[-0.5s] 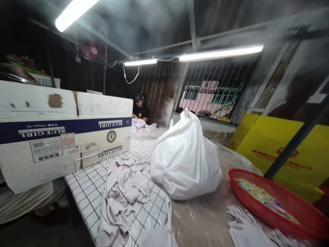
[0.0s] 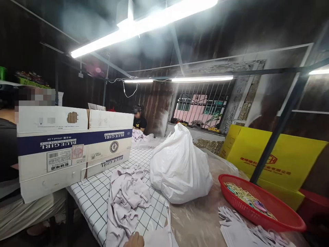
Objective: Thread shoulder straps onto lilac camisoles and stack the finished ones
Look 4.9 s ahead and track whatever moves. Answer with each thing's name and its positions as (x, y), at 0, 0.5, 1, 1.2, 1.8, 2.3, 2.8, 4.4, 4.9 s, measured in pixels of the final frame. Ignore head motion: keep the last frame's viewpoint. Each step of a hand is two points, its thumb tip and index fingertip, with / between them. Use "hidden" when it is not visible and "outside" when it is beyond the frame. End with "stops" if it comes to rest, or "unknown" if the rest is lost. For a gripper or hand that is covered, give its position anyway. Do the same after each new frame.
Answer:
lilac camisole: (159, 239) outside outside (271, 211) (278, 239) (277, 227) outside outside outside
lilac camisole: hidden hidden hidden hidden hidden hidden hidden (139, 189) (158, 212)

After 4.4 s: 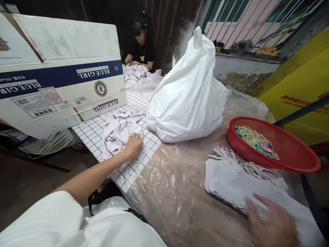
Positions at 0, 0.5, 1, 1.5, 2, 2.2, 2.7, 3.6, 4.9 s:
lilac camisole: (133, 130) (140, 152) (156, 169) (159, 169) (165, 157) (170, 152) (173, 168) (150, 172) (155, 153)
left hand: (142, 147)/(146, 145) (154, 139)/(153, 140) (157, 152)/(160, 151) (157, 170)/(155, 167) (155, 131)/(149, 129) (153, 127)/(149, 128) (155, 135)/(152, 129) (171, 154)/(170, 153) (155, 121)/(152, 126)
right hand: (229, 195)/(229, 190) (148, 163)/(150, 160) (181, 185)/(181, 182) (168, 187)/(170, 191) (201, 180)/(202, 184) (214, 181)/(217, 189) (225, 203)/(236, 215) (157, 163)/(158, 157) (170, 176)/(175, 180)

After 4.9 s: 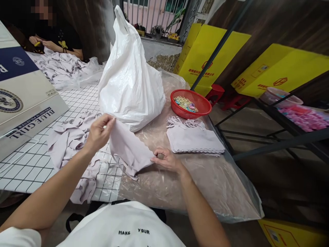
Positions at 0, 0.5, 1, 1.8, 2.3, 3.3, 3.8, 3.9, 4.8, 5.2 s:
lilac camisole: (130, 149) (110, 134) (110, 130) (141, 138) (146, 148) (138, 185) (133, 187) (132, 183) (135, 185) (135, 185)
left hand: (116, 119)/(115, 125) (126, 97)/(118, 107) unknown
right hand: (150, 160)/(154, 161) (133, 166)/(134, 148) (142, 157)/(143, 155) (183, 126)/(189, 129) (189, 162)/(187, 161) (125, 146)/(127, 147) (134, 178)/(134, 177) (136, 197)/(135, 192) (130, 168)/(129, 171) (122, 157)/(129, 162)

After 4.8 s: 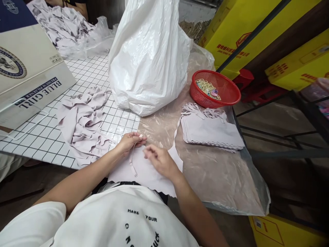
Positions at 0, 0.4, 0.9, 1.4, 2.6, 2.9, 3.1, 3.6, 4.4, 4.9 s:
left hand: (146, 138)/(141, 136) (146, 136)/(143, 135) (143, 134)/(141, 133) (142, 134)/(140, 134) (130, 154)/(132, 155) (131, 153)/(131, 155) (131, 153)/(131, 155) (130, 153)/(131, 156) (135, 151)/(131, 155) (133, 148)/(134, 143)
right hand: (142, 154)/(140, 156) (133, 141)/(139, 147) (143, 170)/(140, 173) (141, 164)/(140, 166) (136, 151)/(138, 155) (136, 152)/(138, 156) (137, 151)/(138, 155) (136, 153)/(136, 156) (136, 144)/(140, 141) (135, 125)/(134, 120)

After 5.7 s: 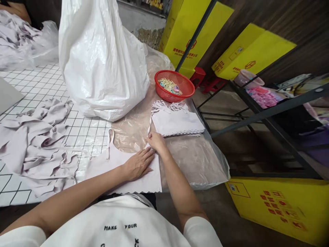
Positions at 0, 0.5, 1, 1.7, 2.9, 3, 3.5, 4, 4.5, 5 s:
left hand: (152, 170)/(155, 156) (152, 168)/(155, 154) (151, 167)/(155, 154) (151, 166)/(157, 151) (139, 163)/(142, 165) (139, 163)/(142, 166) (135, 164)/(135, 164) (135, 163)/(136, 165) (135, 163)/(135, 166) (136, 163)/(133, 167)
right hand: (145, 138)/(149, 139) (156, 142)/(153, 148) (156, 155)/(159, 158) (173, 194)/(171, 198) (151, 154)/(150, 155) (150, 157)/(150, 158) (153, 163)/(153, 165) (140, 161)/(141, 163) (138, 163)/(138, 165) (136, 160)/(138, 160)

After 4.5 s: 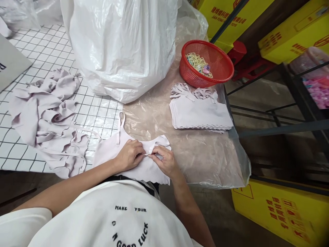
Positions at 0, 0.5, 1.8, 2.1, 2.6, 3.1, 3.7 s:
lilac camisole: (133, 161) (133, 162) (131, 157) (131, 159) (135, 164) (134, 163) (142, 162)
right hand: (148, 154)/(149, 156) (147, 150)/(149, 151) (165, 175)/(172, 177) (165, 175)/(170, 181) (169, 177)/(173, 181) (173, 165)/(174, 166) (180, 156)/(178, 159)

